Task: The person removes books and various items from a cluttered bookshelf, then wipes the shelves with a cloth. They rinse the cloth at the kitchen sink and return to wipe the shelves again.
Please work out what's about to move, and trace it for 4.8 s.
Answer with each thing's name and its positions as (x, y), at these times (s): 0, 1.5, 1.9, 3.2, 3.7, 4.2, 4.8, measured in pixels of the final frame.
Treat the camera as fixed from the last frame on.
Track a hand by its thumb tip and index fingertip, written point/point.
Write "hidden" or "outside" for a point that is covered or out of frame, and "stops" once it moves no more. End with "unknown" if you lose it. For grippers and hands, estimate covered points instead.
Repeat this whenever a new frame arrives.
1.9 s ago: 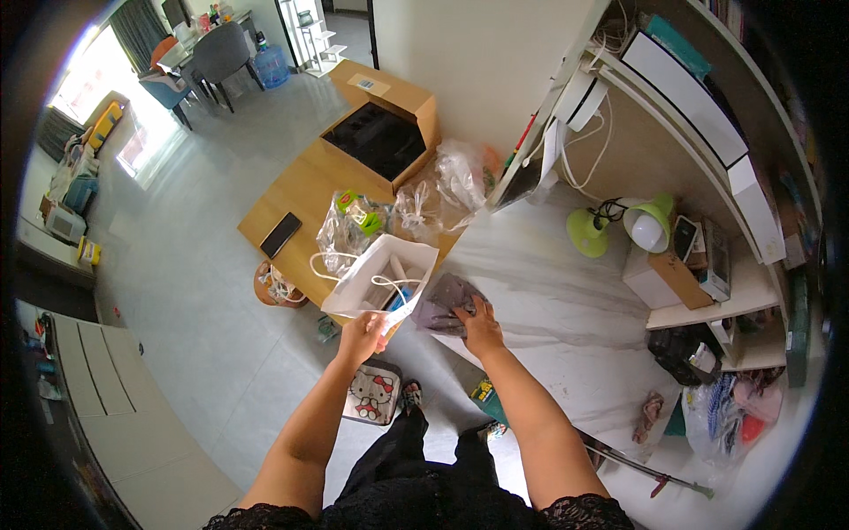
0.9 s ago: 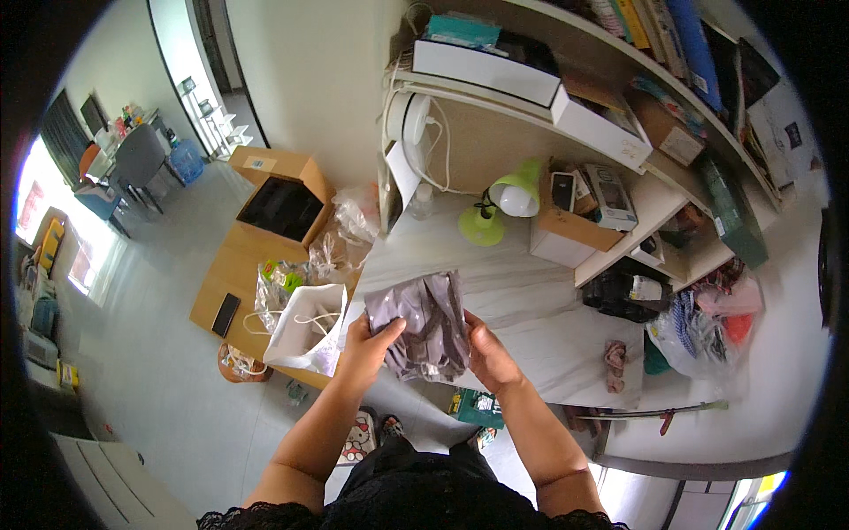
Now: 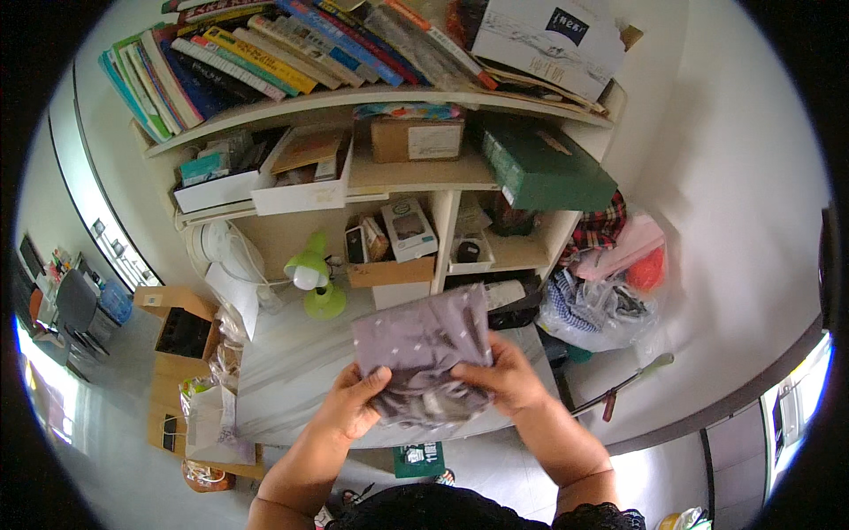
folded purple dotted bag: (423, 355) (566, 140) stops
book stack with illustrated yellow cover: (219, 7) (219, 7) (219, 7) (102, 104) (315, 263) (381, 388) (395, 382)
left hand: (381, 369)/(395, 354) (276, 186)/(275, 166) (184, 66)/(189, 55) (91, 91)/(123, 19) (318, 279)/(364, 270) (363, 380)/(390, 382) (345, 352)/(365, 354)
right hand: (458, 368)/(451, 339) (427, 157)/(451, 97) (239, 18)/outside unknown

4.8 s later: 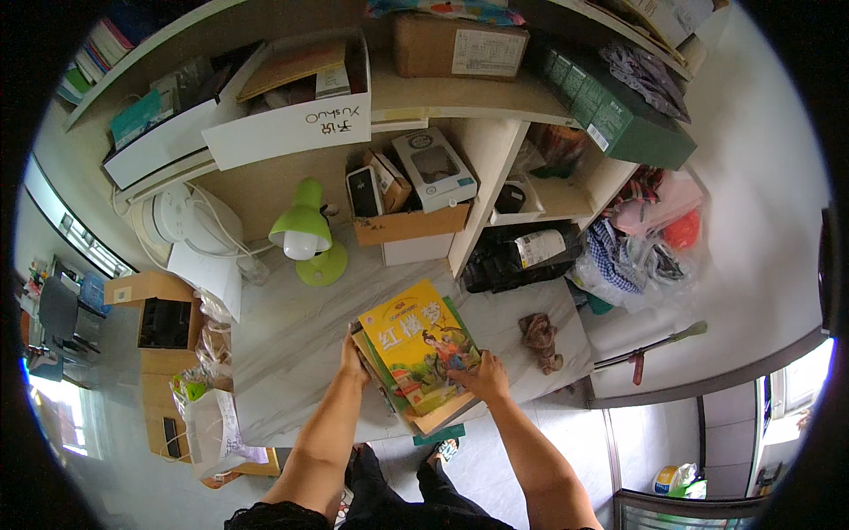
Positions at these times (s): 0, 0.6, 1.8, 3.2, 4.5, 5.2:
book stack with illustrated yellow cover: (418, 355) (421, 351) (416, 355) hidden (362, 398) (362, 398)
left hand: (352, 323)/(376, 322) (374, 333)/(363, 330) (389, 365)/(392, 365) unknown
right hand: (448, 375)/(480, 355) (451, 379)/(474, 360) (455, 363)/(449, 365) unknown

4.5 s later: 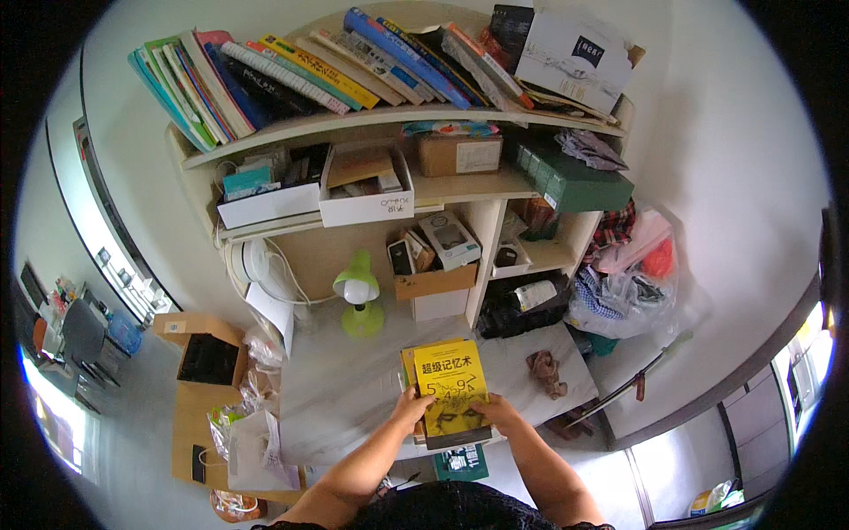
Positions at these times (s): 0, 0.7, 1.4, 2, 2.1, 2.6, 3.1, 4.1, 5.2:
white cardboard box with plastic wrap: (568, 56) (568, 56) (568, 56) (568, 56) (568, 56) (577, 62) (649, 83) (572, 376) (570, 316)
left hand: (433, 395)/(428, 387) (430, 294)/(415, 265) (365, 75)/(341, 72) (433, 91)/(427, 74) (475, 95)/(471, 73) (530, 61)/(523, 82) (554, 89)/(592, 106) (507, 349)/(517, 357) (512, 234)/(497, 224)
right hand: (470, 403)/(468, 398) (474, 288)/(496, 253) (461, 86)/(488, 43) (573, 34)/(591, 12) (595, 40)/(606, 14) (599, 45)/(603, 36) (704, 89)/(702, 80) (562, 417)/(564, 403) (571, 189)/(576, 177)

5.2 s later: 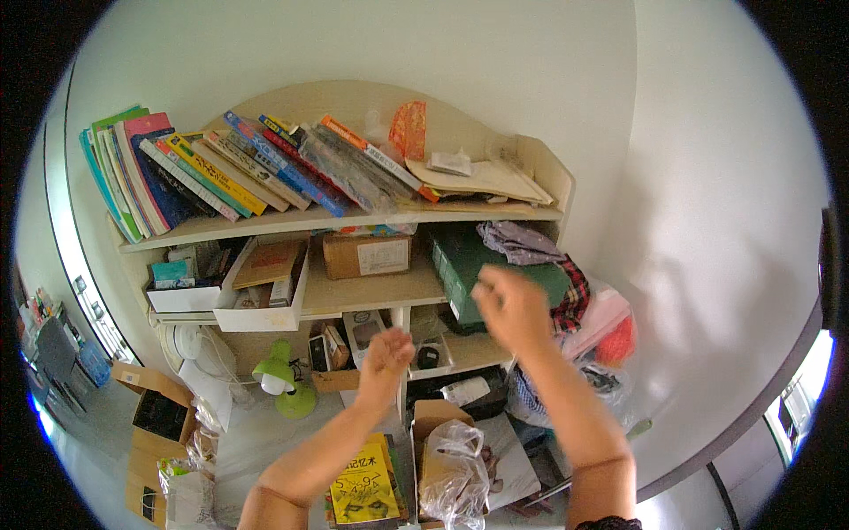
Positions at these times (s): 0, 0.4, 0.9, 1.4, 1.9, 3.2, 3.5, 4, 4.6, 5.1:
book bundle with white and orange cover: (332, 164) (332, 164) (332, 164) (332, 164) (325, 159) (350, 135) (328, 95) (139, 227) (209, 430) (274, 476)
left hand: (412, 347)/(405, 331) (435, 206)/(429, 207) (425, 195)/(425, 214) (365, 189)/(342, 196) (329, 175)/(304, 169) (367, 178)/(345, 148) (355, 159)/(330, 117) (232, 283)/(220, 260) (242, 478)/(232, 456) (264, 475)/(278, 473)
right hand: (481, 298)/(490, 282) (497, 214)/(504, 184) (505, 201)/(491, 183) (488, 202)/(473, 176) (362, 175)/(378, 132) (376, 151)/(392, 137) (362, 121)/(381, 89) (230, 247)/(242, 146) (227, 472)/(224, 435) (240, 492)/(257, 468)

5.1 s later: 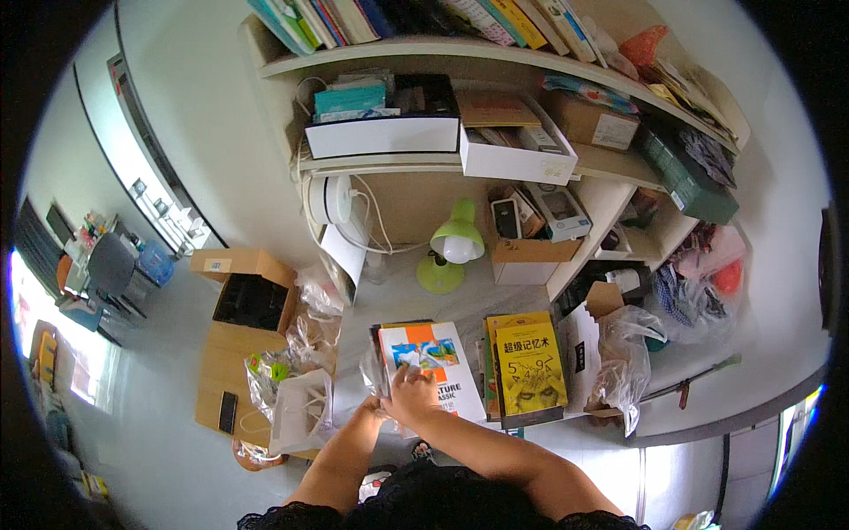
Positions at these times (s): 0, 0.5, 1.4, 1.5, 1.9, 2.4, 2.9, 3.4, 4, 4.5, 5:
book bundle with white and orange cover: (424, 370) (434, 377) (457, 326) stops
book bundle with white and red cover: (524, 23) (524, 23) (524, 23) (524, 23) (466, 8) outside outside outside (472, 131) (465, 372) (435, 393)
left hand: (397, 368)/(410, 363) (389, 369)/(399, 372) (483, 14)/(424, 11) (498, 9)/(444, 9) (505, 3)/outside (519, 21)/outside outside outside (604, 346)/(527, 225) (441, 414)/(442, 360) (417, 353)/(441, 341)
right hand: (382, 397)/(404, 362) (400, 415)/(409, 391) (608, 46)/(618, 20) (585, 41)/(599, 2) (541, 44)/outside (560, 40)/(576, 7) (535, 18)/outside (555, 37)/outside (660, 376)/(799, 315) (463, 476)/(464, 453) (422, 472)/(409, 416)

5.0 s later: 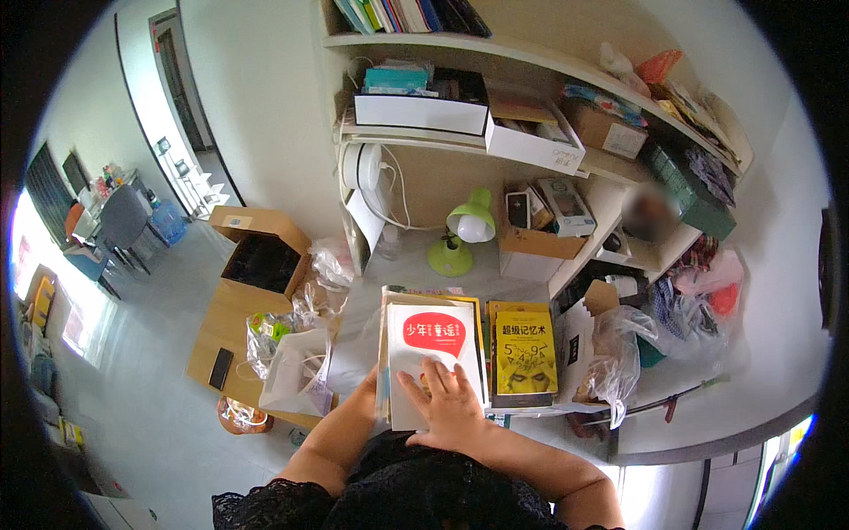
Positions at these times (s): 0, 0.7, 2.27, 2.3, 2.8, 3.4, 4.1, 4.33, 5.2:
book bundle with white and red cover: (432, 358) (444, 333) (436, 321) stops
bundle of teal, pink and dark books: (405, 16) (405, 16) (405, 16) (405, 16) outside outside outside outside outside
left hand: (421, 314)/(444, 310) (421, 328)/(410, 309) (384, 53)/(331, 22) (378, 33)/(329, 10) outside (382, 5)/outside outside outside outside
right hand: (410, 432)/(406, 370) (414, 390)/(414, 340) (463, 45)/(482, 9) (465, 33)/outside (453, 2)/outside outside outside (472, 1)/outside (497, 9)/outside

